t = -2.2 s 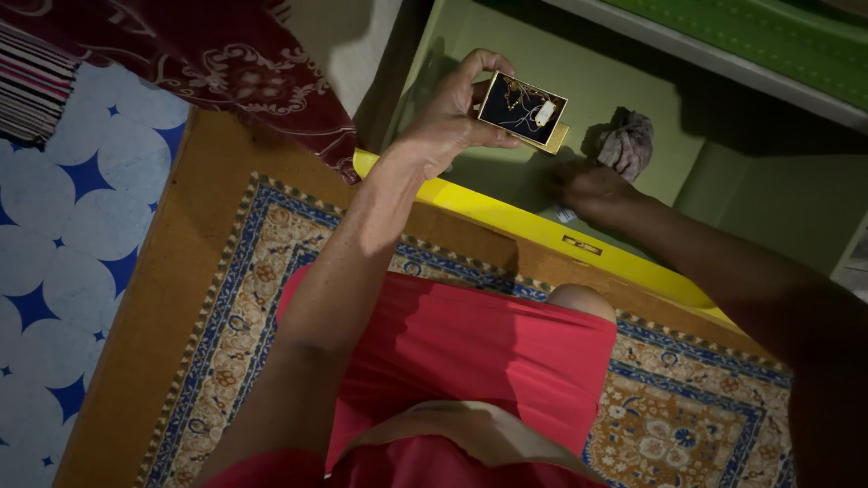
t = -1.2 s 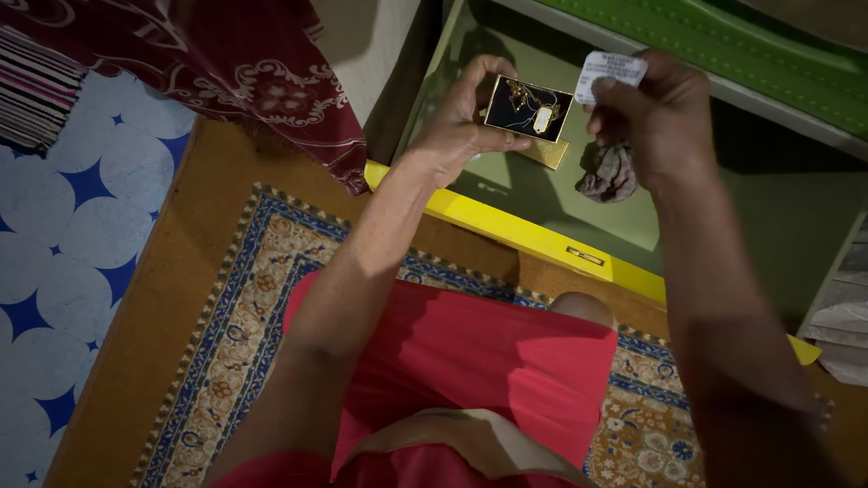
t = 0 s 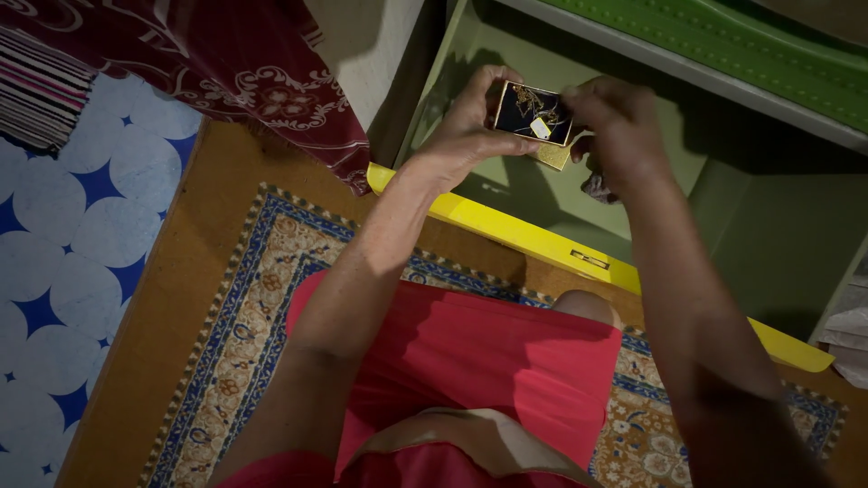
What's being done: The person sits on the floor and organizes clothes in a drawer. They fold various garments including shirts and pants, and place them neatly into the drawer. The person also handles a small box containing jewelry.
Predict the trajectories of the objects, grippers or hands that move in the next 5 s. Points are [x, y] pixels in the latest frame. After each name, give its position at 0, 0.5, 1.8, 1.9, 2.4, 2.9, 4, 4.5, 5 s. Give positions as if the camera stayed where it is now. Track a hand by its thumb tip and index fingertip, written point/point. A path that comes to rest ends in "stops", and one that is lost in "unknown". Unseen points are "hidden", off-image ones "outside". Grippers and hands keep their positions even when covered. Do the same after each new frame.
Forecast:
gold jewelry box base with jewelry: [534, 114] [530, 117] [544, 125] [542, 124] [547, 125] [550, 129] stops
left hand: [531, 148]/[520, 80] [524, 107]/[521, 81] [531, 127]/[529, 90] [535, 131]/[531, 89] [525, 125]/[534, 87] [526, 139]/[539, 90] [529, 135]/[539, 94] stops
right hand: [571, 100]/[567, 107] [576, 106]/[564, 109] [559, 131]/[553, 118] [557, 122]/[552, 118] [564, 121]/[558, 122] [565, 125]/[557, 123] [567, 143]/[558, 121] [567, 136]/[555, 123] [563, 135]/[554, 126]

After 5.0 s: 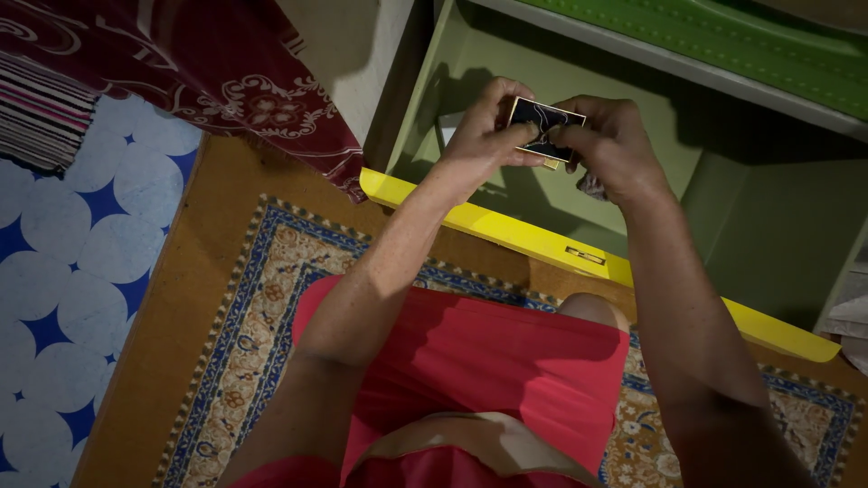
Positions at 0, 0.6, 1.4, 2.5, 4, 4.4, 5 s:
gold jewelry box base with jewelry: [545, 130] [545, 131] [531, 135] [500, 115] [492, 112] [491, 113] [500, 117]
gold box lid: [552, 164] [552, 164] [552, 164] hidden [542, 128] [539, 130] [564, 110]
left hand: [528, 131]/[530, 96] [526, 121]/[530, 96] [527, 120]/[519, 97] [513, 117]/[484, 84] [497, 100]/[493, 88] [504, 113]/[491, 90] [500, 111]/[503, 90]
right hand: [557, 132]/[547, 124] [544, 133]/[543, 123] [599, 95]/[593, 100] [535, 147]/[534, 104] [539, 138]/[569, 111] [539, 145]/[556, 132] [561, 134]/[574, 116]

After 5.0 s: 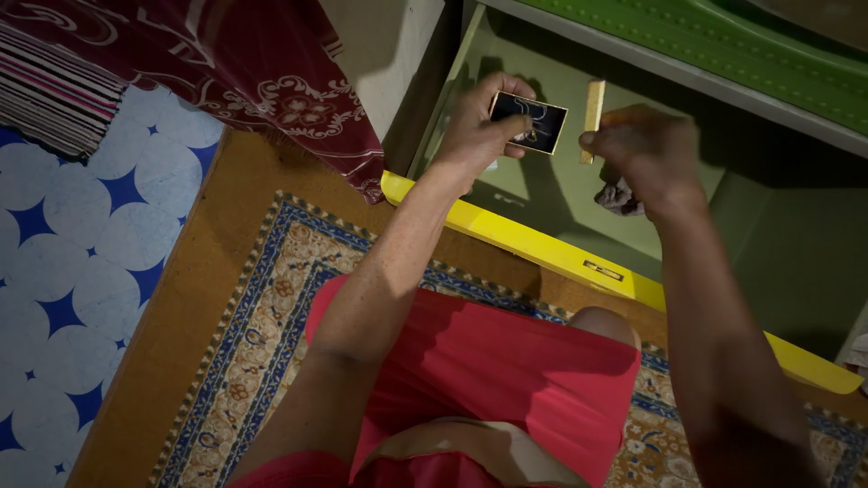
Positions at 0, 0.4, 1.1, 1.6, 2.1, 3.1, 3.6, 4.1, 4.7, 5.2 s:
gold jewelry box base with jewelry: [526, 123] [517, 134] [428, 51] hidden hidden hidden hidden hidden hidden hidden
gold box lid: [593, 121] [521, 123] [422, 16] hidden hidden hidden hidden hidden hidden hidden
white jewelry box base with jewelry: [422, 152] [422, 152] [422, 152] [422, 152] [422, 152] [479, 123] [472, 119] [478, 108] [478, 108] [490, 103]
white box lid: [425, 147] [425, 147] [425, 147] [425, 147] [425, 147] [472, 114] [467, 76] [532, 87] [510, 140] [510, 140]
left hand: [527, 118]/[530, 98] [498, 66]/[522, 89] outside unknown
right hand: [586, 145]/[599, 127] [544, 161]/[547, 107] [461, 84]/outside unknown

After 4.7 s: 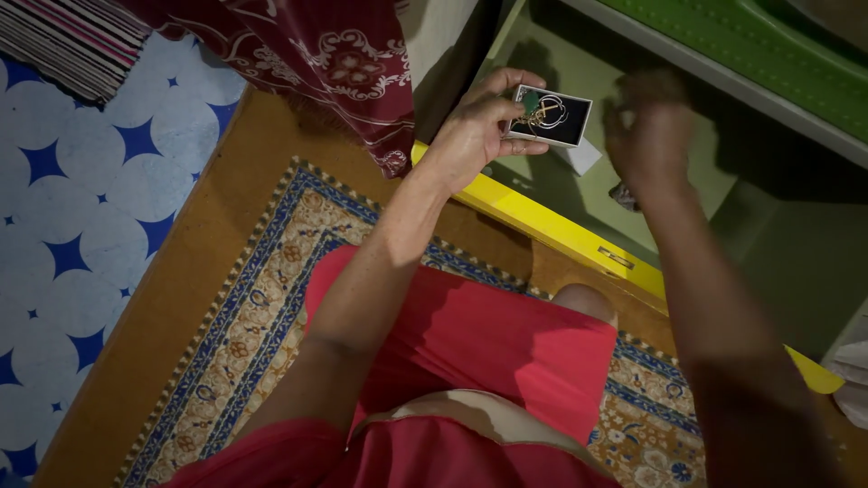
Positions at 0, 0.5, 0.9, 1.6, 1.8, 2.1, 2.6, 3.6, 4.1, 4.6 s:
white jewelry box base with jewelry: [549, 117] [562, 113] [557, 125] [559, 120] [563, 119] [559, 120] [556, 126] [534, 107] [539, 113] [530, 125]
white box lid: [580, 155] [580, 155] [580, 155] [580, 155] [580, 155] [580, 155] [580, 155] [580, 155] [576, 140] [572, 126]
small white printed paper label: hidden hidden [623, 89] [618, 83] [615, 87] [611, 92] [626, 87] [533, 105] [538, 111] hidden
left hand: [516, 112]/[540, 82] [526, 108]/[550, 85] [523, 113]/[550, 88] [541, 146]/[554, 91] [538, 143]/[555, 89] [535, 146]/[554, 88] [553, 144]/[550, 91] [527, 106]/[522, 75] [532, 107]/[528, 77] [520, 77]/[521, 76]
right hand: [599, 119]/[609, 97] [560, 144]/[558, 132] [598, 122]/[584, 106] [590, 137]/[582, 105] [565, 155]/[566, 128] [575, 131]/[573, 118] [630, 95]/[649, 56] [587, 128]/[599, 112] [572, 151]/[591, 125] [586, 168]/[591, 95]

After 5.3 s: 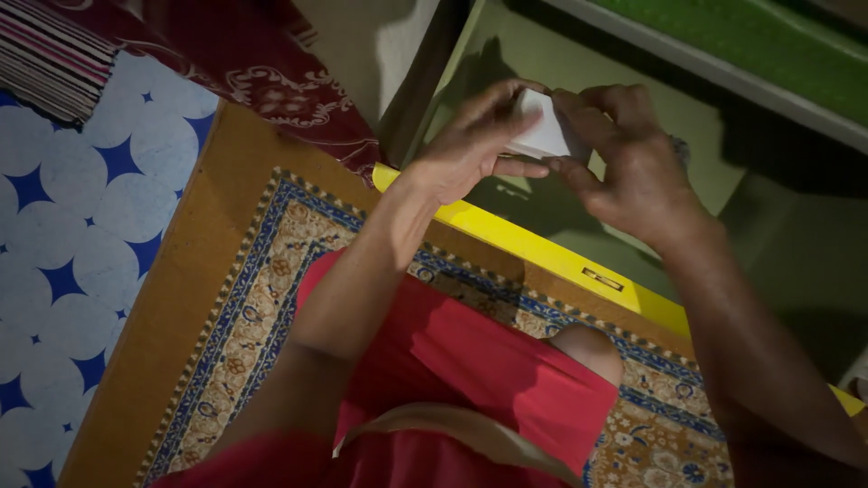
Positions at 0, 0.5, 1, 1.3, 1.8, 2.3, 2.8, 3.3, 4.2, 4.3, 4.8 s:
white jewelry box base with jewelry: [545, 133] [553, 135] [534, 112] outside hidden hidden hidden hidden hidden hidden hidden
white box lid: [548, 125] [556, 123] [532, 101] outside hidden hidden hidden hidden hidden hidden hidden
crumpled gray cloth: [677, 152] [677, 152] [677, 152] [677, 152] [677, 152] [677, 152] [617, 92] outside [581, 46] stops
left hand: [532, 125]/[542, 93] [542, 167]/[551, 101] [535, 143]/[542, 66] outside unknown
right hand: [564, 169]/[563, 100] [569, 167]/[573, 98] [557, 143]/[546, 78] [483, 20]/outside unknown

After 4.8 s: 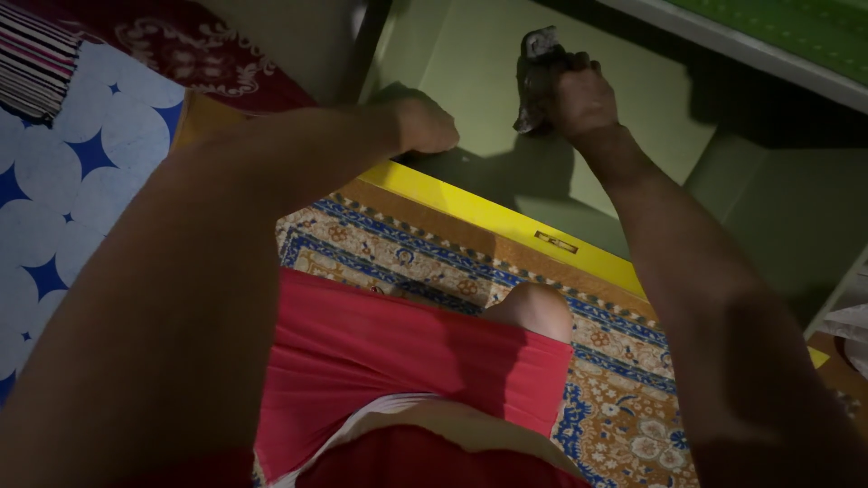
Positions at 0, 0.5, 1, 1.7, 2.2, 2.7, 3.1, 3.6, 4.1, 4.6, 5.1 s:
crumpled gray cloth: [538, 79] [543, 68] [543, 68] [487, 71] [699, 130] [551, 186] [475, 32] [642, 68] [568, 144] [531, 139] [247, 199]
small white mothballs: hidden hidden hidden [420, 126] [506, 140] [508, 101] [466, 83] [491, 103] hidden hidden hidden
left hand: [446, 139]/[436, 141] [430, 142]/[431, 141] [432, 140]/[431, 141] [427, 126]/[437, 123] [491, 141]/[497, 135] [499, 114]/[503, 101] [463, 103]/[462, 86] [478, 111]/[485, 98] [462, 105]/[465, 102] [478, 127]/[481, 124] [299, 250]/[293, 229]
right hand: [543, 102]/[555, 69] [553, 101]/[562, 65] [555, 101]/[565, 68] [489, 121]/[478, 96] [644, 155]/[663, 139] [538, 190]/[531, 156] [450, 89]/[455, 79] [606, 90]/[622, 70] [566, 143]/[572, 139] [535, 138]/[544, 125] [317, 214]/[309, 150]

